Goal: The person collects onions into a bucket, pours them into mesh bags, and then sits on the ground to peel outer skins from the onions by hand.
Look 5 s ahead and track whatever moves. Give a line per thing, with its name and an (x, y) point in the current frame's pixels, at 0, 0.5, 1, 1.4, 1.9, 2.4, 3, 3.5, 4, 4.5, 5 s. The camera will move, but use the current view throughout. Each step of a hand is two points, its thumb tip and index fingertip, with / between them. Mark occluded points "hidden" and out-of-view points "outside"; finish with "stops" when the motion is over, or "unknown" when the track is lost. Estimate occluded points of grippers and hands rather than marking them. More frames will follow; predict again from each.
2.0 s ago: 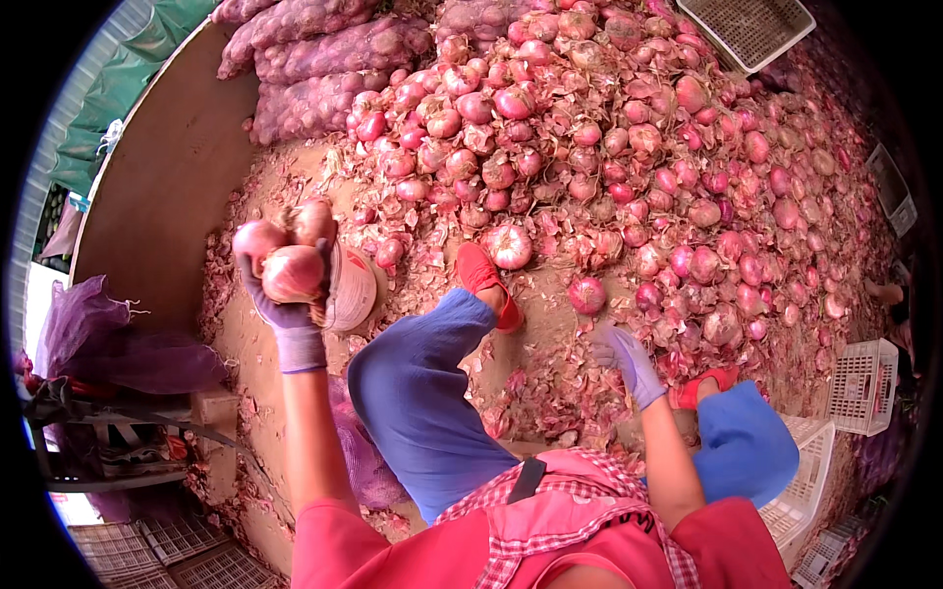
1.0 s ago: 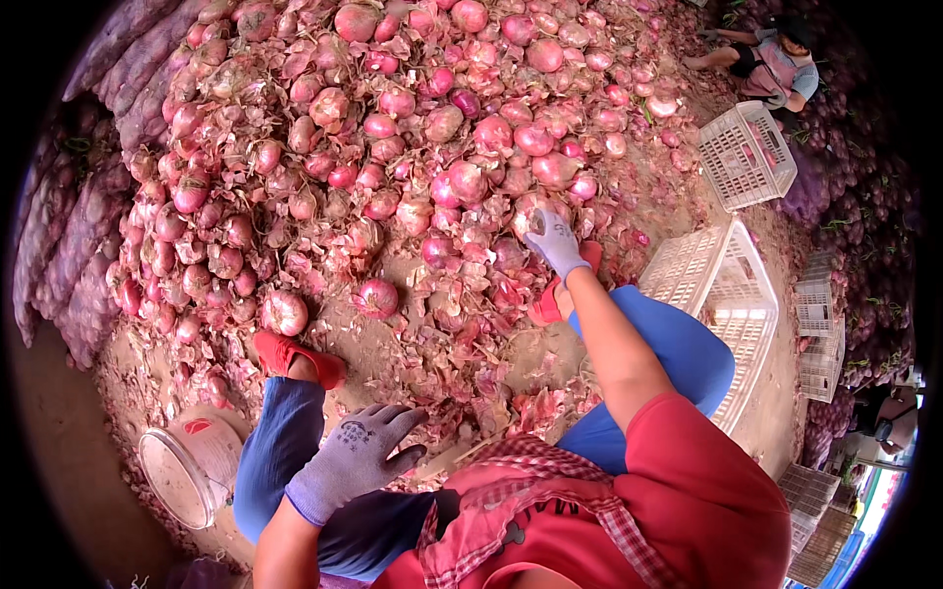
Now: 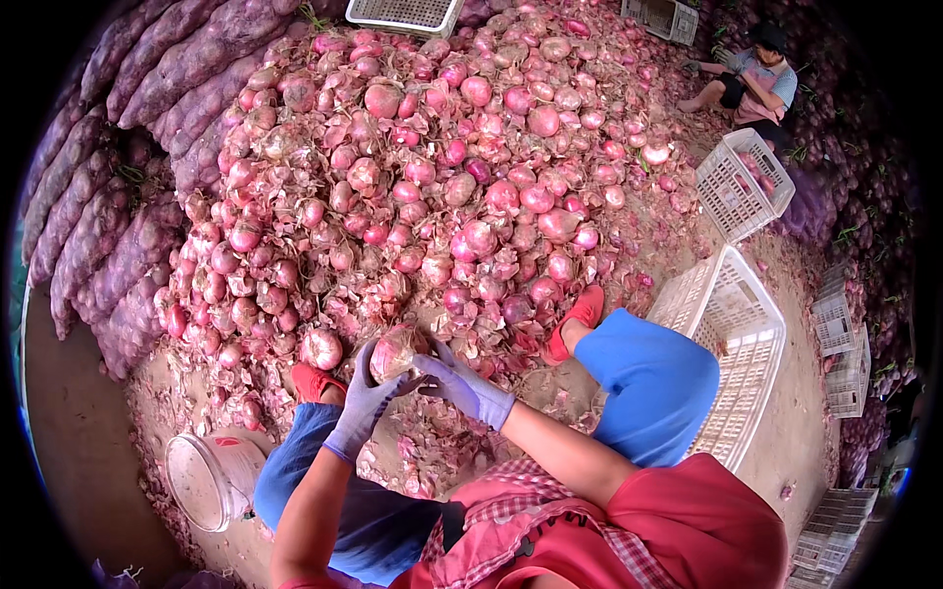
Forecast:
large red onion with papery skin: (398, 358) (435, 403) (447, 439) (439, 400) (446, 415) (419, 400) (423, 403) (546, 326) hidden hidden hidden
dark purple onion: (517, 309) (517, 309) (517, 309) (517, 309) (517, 309) (517, 309) (517, 309) (517, 309) (517, 309) (519, 316) (461, 366)
left hand: (409, 376)/(384, 338) (416, 389)/(419, 358) (416, 408)/(434, 380) (427, 395)/(426, 365) (435, 422)/(439, 370) (425, 406)/(419, 361) (390, 373)/(417, 362) (452, 384)/(445, 333) (455, 435)/(456, 401) (452, 448)/(450, 417) (445, 429)/(437, 383)
right hand: (426, 354)/(423, 336) (450, 336)/(442, 340) (474, 345)/(476, 339) (437, 372)/(424, 350) (451, 345)/(449, 350) (445, 372)/(443, 347) (459, 387)/(431, 353) (577, 303)/(553, 278) (628, 263)/(628, 257) (509, 336)/(516, 308) (476, 356)/(463, 357)

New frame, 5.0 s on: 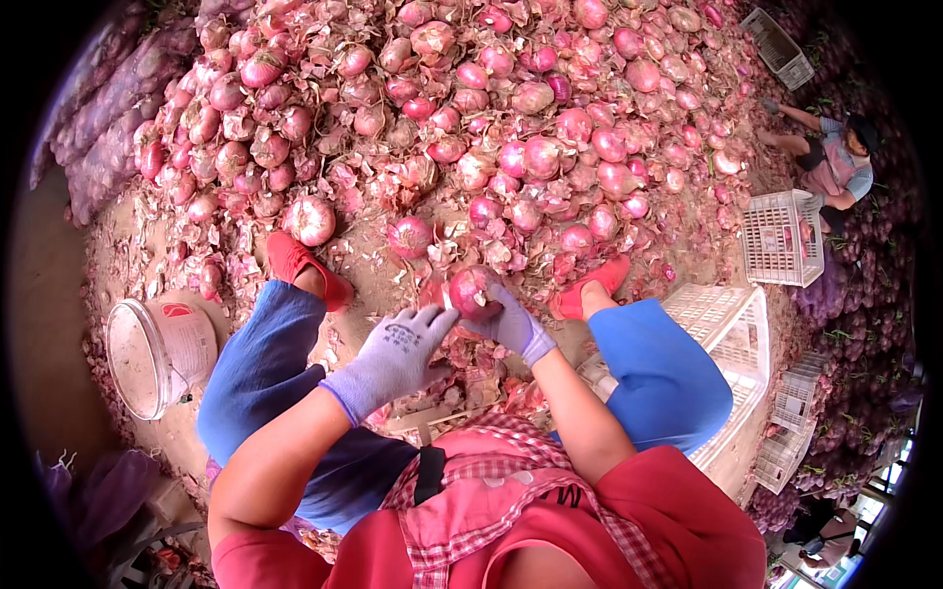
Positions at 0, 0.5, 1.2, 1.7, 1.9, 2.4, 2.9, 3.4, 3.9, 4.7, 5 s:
dark purple onion: (474, 292) (744, 283) hidden hidden hidden hidden hidden hidden hidden hidden hidden
pinkish red onion: (576, 239) (576, 239) (576, 245) (533, 260) (472, 275) (443, 370) (425, 387) (414, 363) (428, 337) (123, 373) hidden
dark red onion: (485, 212) (485, 212) (485, 212) (485, 212) (485, 212) (487, 211) (493, 276) (460, 296) (747, 314) hidden hidden
left hand: (446, 368)/(453, 310) (449, 391)/(460, 348) (457, 396)/(464, 358) (453, 363)/(457, 315) (455, 327)/(438, 268) (445, 329)/(457, 326) (440, 337)/(452, 342) (435, 320)/(441, 280) (439, 280)/(461, 273) (96, 389)/(107, 375) (128, 331)/(130, 310)
right hand: (496, 286)/(476, 279) (748, 302)/(749, 262) (580, 253)/(573, 233) (542, 267)/(540, 244) (496, 284)/(481, 263) (488, 210)/(487, 194) (488, 297)/(490, 257) (501, 313)/(492, 236) (749, 323)/(757, 291) (644, 270)/(637, 251) (586, 262)/(582, 237)

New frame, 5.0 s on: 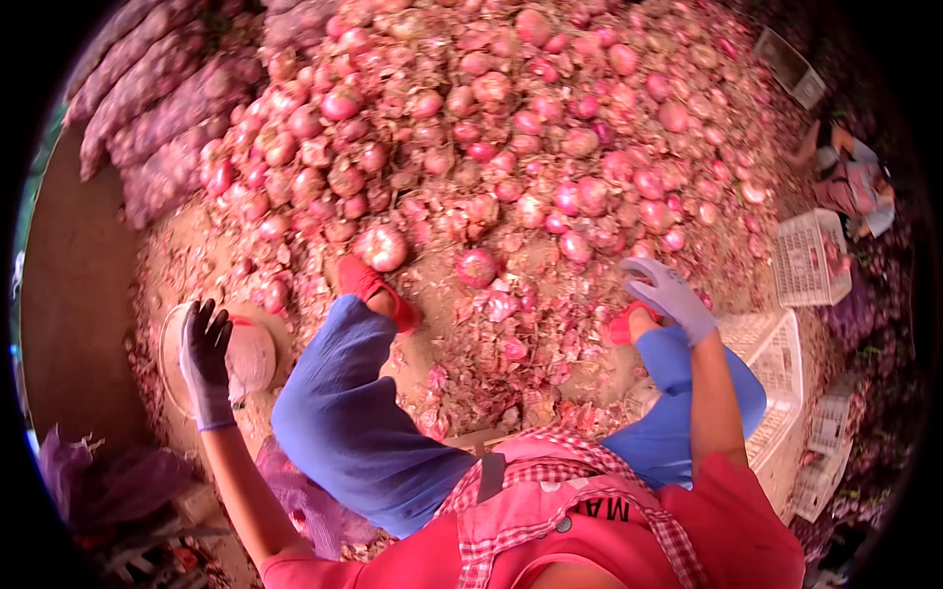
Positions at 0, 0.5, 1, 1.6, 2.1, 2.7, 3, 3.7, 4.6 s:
large pink onion: (592, 196) (595, 197) (592, 244) (585, 302) (643, 305) hidden hidden hidden hidden
oval red onion: (601, 233) (601, 233) (601, 233) (601, 233) (601, 233) (601, 233) (596, 234) (538, 301) (560, 322)
left hand: (202, 320)/(204, 303) (499, 398)/(506, 368) (511, 381)/(517, 351) (565, 318)/(546, 262) (595, 373)/(604, 294) (561, 408)/(573, 374) (553, 400)/(556, 369) (541, 335)/(509, 278) (544, 330)/(532, 310)
right hand: (635, 286)/(630, 266) (585, 210)/(605, 183) (611, 243)/(593, 226) (598, 342)/(603, 268) (634, 311)/(647, 266) (674, 268)/(674, 250) (572, 247)/(592, 215) (565, 272)/(545, 263) (583, 309)/(558, 296)

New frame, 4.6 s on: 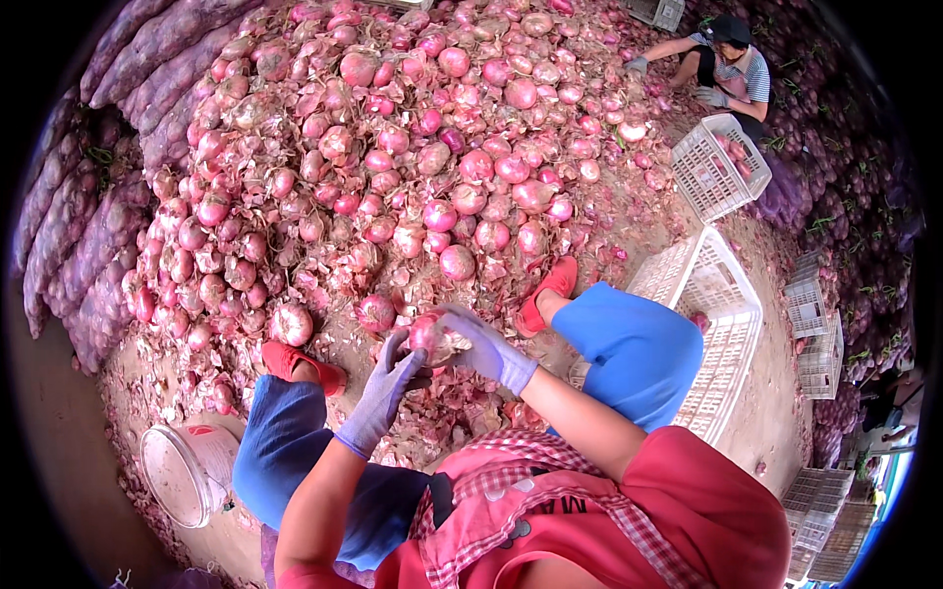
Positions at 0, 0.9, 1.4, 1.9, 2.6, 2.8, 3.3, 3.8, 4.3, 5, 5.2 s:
round pink onion: (457, 262) (457, 262) (456, 265) (437, 283) (449, 360) (438, 360) (448, 363) (461, 388) (722, 294) hidden hidden
round magenta onion: (374, 312) (374, 312) (374, 312) (374, 312) (374, 305) (359, 309) (387, 329) (427, 338) (732, 242) hidden hidden
left hand: (420, 351)/(414, 335) (474, 420)/(476, 393) (469, 417)/(465, 387) (416, 390)/(410, 371) (399, 321)/(368, 300) (364, 313)/(351, 307) (354, 329)/(387, 318) (404, 367)/(398, 349) (421, 368)/(394, 339) (478, 389)/(462, 367) (471, 387)/(458, 366)
right hand: (456, 316)/(436, 312) (608, 239)/(603, 233) (447, 287)/(453, 250) (457, 268)/(441, 260) (449, 325)/(432, 337) (431, 337)/(416, 336) (430, 336)/(419, 331) (455, 348)/(436, 333) (735, 267)/(739, 241) (533, 241)/(550, 221) (515, 250)/(541, 230)

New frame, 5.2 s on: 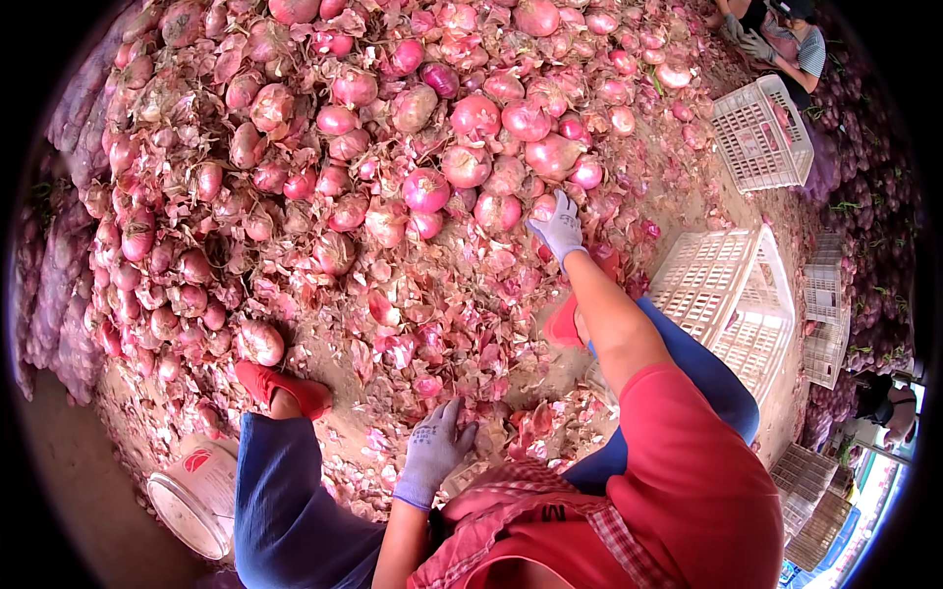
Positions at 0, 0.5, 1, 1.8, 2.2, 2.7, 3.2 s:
pink onion with flaky skin: (547, 211) (451, 351) (409, 415) (379, 410) (455, 406) (775, 364) hidden
left hand: (474, 427)/(457, 398) (427, 406)/(407, 376) (370, 407)/(406, 379) (339, 405)/(370, 376) (417, 433)/(415, 399) (462, 495)/(450, 451) (476, 477)/(464, 437)
right hand: (525, 223)/(558, 195) (478, 324)/(446, 319) (452, 351)/(444, 327) (500, 378)/(498, 367) (476, 361)/(439, 360) (781, 304)/(784, 289) (503, 191)/(491, 145)

